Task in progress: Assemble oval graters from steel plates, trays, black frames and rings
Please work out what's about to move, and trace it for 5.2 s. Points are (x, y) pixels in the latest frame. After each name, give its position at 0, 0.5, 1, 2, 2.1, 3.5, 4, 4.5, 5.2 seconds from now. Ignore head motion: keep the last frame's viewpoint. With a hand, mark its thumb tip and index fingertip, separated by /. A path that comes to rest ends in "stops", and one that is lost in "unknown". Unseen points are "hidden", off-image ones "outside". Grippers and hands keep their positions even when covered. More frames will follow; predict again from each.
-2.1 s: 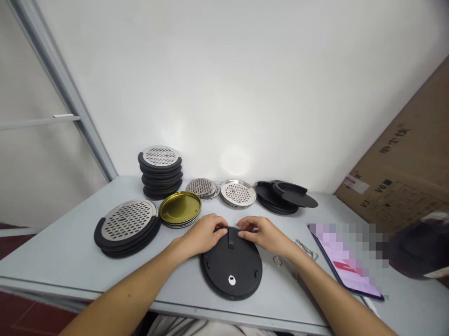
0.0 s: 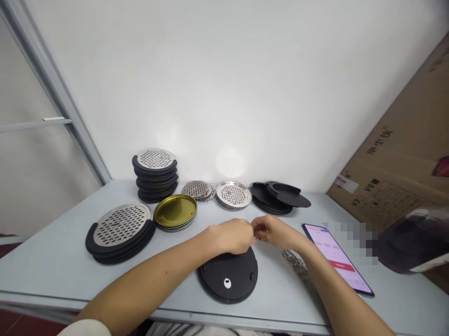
small metal ring: (253, 232) (242, 230) (246, 236) (230, 229) (229, 230) (231, 223) (229, 225) stops
left hand: (255, 243)/(250, 243) (236, 227)/(241, 225) (240, 236)/(241, 229) (228, 225)/(225, 235) (231, 225)/(229, 234) (228, 222)/(228, 233) (230, 224)/(228, 230) (229, 226)/(233, 229) (224, 224)/(229, 226)
right hand: (261, 234)/(252, 236) (251, 237)/(250, 237) (253, 240)/(252, 242) (236, 233)/(236, 236) (235, 234)/(233, 236) (237, 225)/(230, 227) (235, 227)/(231, 234) (233, 229)/(229, 240) (234, 230)/(232, 243)

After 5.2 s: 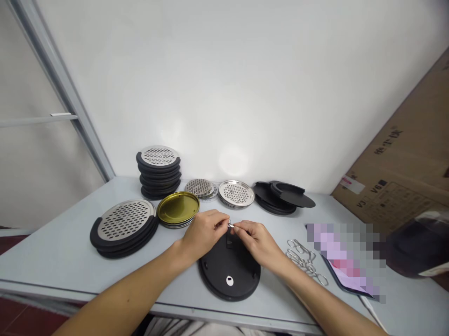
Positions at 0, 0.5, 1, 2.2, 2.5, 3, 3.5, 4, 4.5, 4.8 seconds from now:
left hand: (227, 221)/(232, 223) (226, 215)/(227, 215) (229, 221)/(233, 220) (223, 227)/(229, 227) (223, 226)/(229, 227) (222, 227)/(229, 228) (222, 227)/(229, 229) stops
right hand: (237, 227)/(235, 240) (235, 221)/(235, 234) (234, 226)/(237, 214) (238, 230)/(231, 232) (240, 231)/(233, 232) (239, 230)/(233, 232) (238, 231)/(235, 236) stops

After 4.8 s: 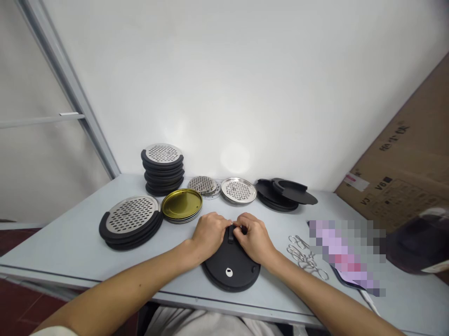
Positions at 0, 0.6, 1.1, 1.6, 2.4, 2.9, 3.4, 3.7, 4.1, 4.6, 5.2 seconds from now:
black oval plastic frame: (231, 259) (229, 256) (225, 263) (223, 270) (227, 260) stops
small metal ring: (233, 223) (233, 222) (228, 225) (226, 229) (228, 223) stops
left hand: (226, 224)/(233, 226) (225, 223)/(231, 224) (221, 225)/(228, 228) (220, 230)/(224, 231) (227, 225)/(226, 225) (224, 221)/(229, 224) (224, 222)/(230, 224) (223, 222)/(229, 223) (222, 224)/(227, 224) stops
right hand: (239, 227)/(237, 233) (239, 227)/(238, 231) (236, 231)/(232, 232) (234, 232)/(230, 235) (237, 225)/(233, 227) stops

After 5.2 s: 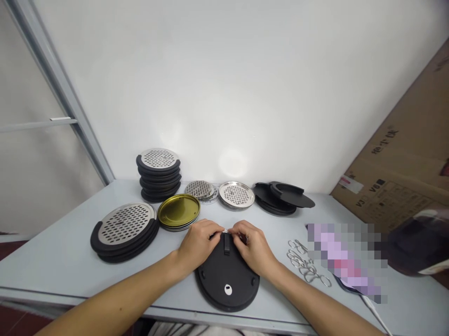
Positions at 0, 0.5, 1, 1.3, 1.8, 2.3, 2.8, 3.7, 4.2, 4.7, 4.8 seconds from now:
black oval plastic frame: (227, 271) (227, 271) (227, 272) (226, 272) (226, 272) (226, 273) (232, 266) (233, 244) (248, 256) (240, 259) (238, 258)
small metal ring: (227, 231) (226, 231) (226, 231) (226, 231) (225, 232) (229, 233) (237, 223) (231, 209) hidden hidden hidden
steel tray with perforated plate: hidden hidden hidden hidden hidden hidden hidden (219, 241) (248, 245) (241, 249) (240, 247)
left hand: (219, 233)/(226, 232) (218, 232)/(225, 235) (219, 233)/(224, 236) (219, 233)/(223, 237) (221, 235)/(225, 239) (223, 235)/(229, 238) (228, 226)/(231, 223) (224, 203)/(234, 206) (232, 235)/(239, 223) (235, 232)/(239, 225) (235, 231)/(238, 226)
right hand: (237, 235)/(229, 236) (237, 237)/(231, 239) (237, 237)/(231, 239) (237, 238)/(230, 240) (236, 238)/(232, 242) (237, 237)/(235, 242) (238, 221)/(236, 217) (233, 200)/(231, 195) (244, 190)/(245, 188) (233, 208)/(232, 204) (233, 208)/(233, 204)

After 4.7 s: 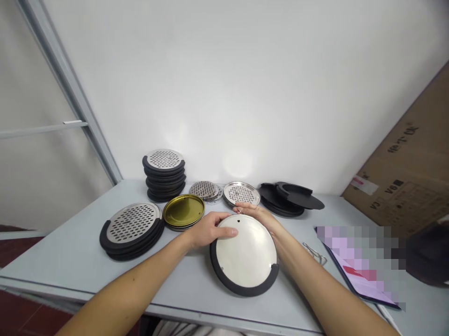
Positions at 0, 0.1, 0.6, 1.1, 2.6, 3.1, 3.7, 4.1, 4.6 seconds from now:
black oval plastic frame: (244, 261) (242, 260) (240, 248) (236, 241) (211, 227) (238, 244) (236, 243) (238, 249) (234, 256)
steel tray with perforated plate: (246, 251) (244, 249) (241, 238) (237, 233) (222, 197) (238, 234) (237, 236) (240, 242) (232, 244)
left hand: (240, 233)/(244, 227) (239, 232)/(243, 228) (235, 221)/(238, 215) (230, 210)/(233, 212) (231, 222)/(232, 228) (226, 202)/(231, 212) (228, 206)/(226, 216) (237, 223)/(235, 215) (228, 206)/(234, 219)
right hand: (237, 208)/(237, 205) (238, 209)/(237, 205) (244, 199)/(239, 208) (248, 199)/(240, 215) (245, 222)/(235, 206) (246, 199)/(236, 202) (243, 219)/(234, 211) (244, 220)/(238, 219) (248, 223)/(236, 208)

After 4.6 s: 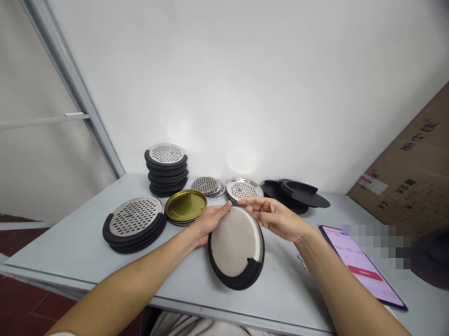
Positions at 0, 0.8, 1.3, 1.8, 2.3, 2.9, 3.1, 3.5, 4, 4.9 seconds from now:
black oval plastic frame: (237, 253) (239, 248) (233, 249) (231, 259) (234, 248) (239, 241) (240, 235) (241, 228) (241, 223) (240, 221)
steel tray with perforated plate: (236, 241) (242, 238) (264, 210) (253, 227) (246, 222) (243, 221) (242, 218) (242, 211) stops
left hand: (232, 202)/(237, 215) (229, 199)/(235, 215) (228, 199)/(232, 217) (232, 204)/(236, 219) (236, 210)/(235, 217) (234, 210)/(235, 209) (233, 207)/(233, 205) (233, 206)/(235, 206) (239, 212)/(237, 208) (237, 212)/(234, 207)
right hand: (253, 219)/(240, 204) (244, 226)/(244, 219) (270, 200)/(263, 196) (270, 229)/(266, 224) (266, 213)/(255, 211) (252, 202)/(249, 209) (253, 200)/(255, 212) (252, 195)/(250, 198) (255, 192)/(253, 184) (251, 197)/(247, 186)

